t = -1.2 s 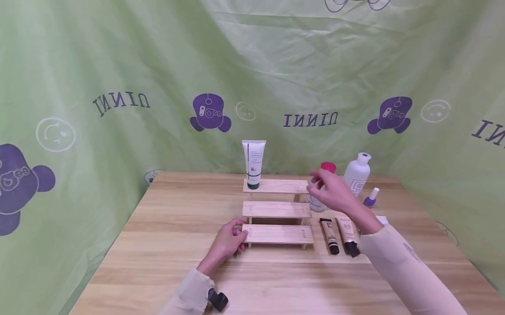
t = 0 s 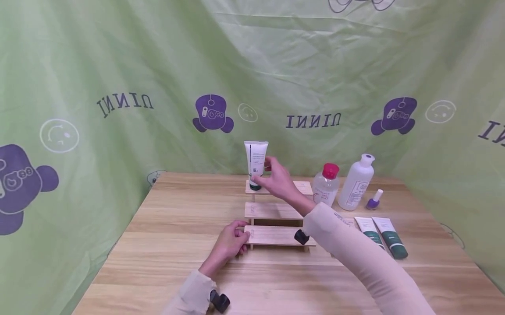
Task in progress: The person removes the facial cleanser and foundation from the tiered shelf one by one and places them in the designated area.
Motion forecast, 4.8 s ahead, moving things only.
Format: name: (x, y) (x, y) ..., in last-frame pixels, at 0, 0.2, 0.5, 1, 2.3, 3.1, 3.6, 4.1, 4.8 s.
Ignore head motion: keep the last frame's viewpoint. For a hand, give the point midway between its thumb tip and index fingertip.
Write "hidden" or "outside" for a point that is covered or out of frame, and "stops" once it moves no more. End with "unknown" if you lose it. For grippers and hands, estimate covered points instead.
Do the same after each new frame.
large white cleanser tube with dark green cap: (256, 164) (256, 164) (257, 165) (257, 165) (336, 190) (416, 209) (415, 220) (412, 226) (407, 235)
right hand: (257, 168) (255, 170) (255, 170) (257, 171) (334, 195) (416, 213) (423, 221) unknown

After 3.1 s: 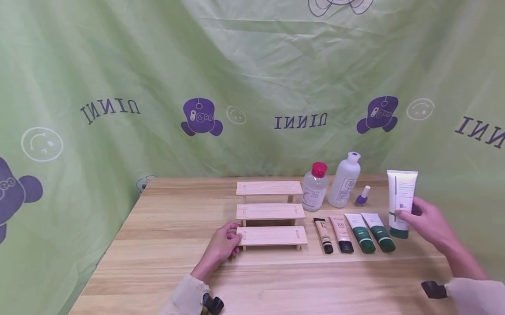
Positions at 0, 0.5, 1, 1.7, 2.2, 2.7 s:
large white cleanser tube with dark green cap: (401, 203) (401, 214) (398, 220) (394, 228) stops

